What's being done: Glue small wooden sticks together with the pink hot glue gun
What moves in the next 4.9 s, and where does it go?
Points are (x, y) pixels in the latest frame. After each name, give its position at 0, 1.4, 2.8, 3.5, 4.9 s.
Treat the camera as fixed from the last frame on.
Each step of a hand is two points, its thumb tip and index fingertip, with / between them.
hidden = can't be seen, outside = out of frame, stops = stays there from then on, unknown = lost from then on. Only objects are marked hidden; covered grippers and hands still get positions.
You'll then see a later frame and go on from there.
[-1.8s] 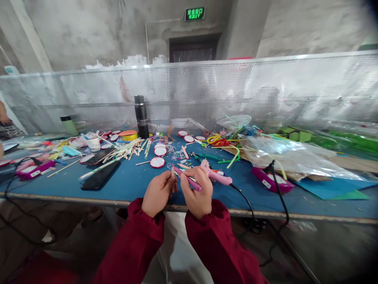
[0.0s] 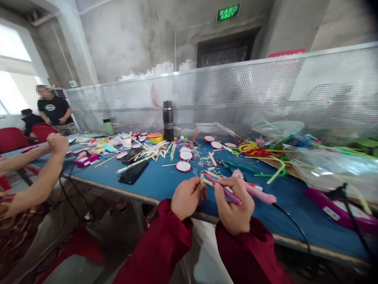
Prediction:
right hand: (217, 183)/(217, 185) (218, 184)/(212, 176) (218, 185)/(216, 185) (216, 185)/(213, 189) (217, 184)/(214, 189)

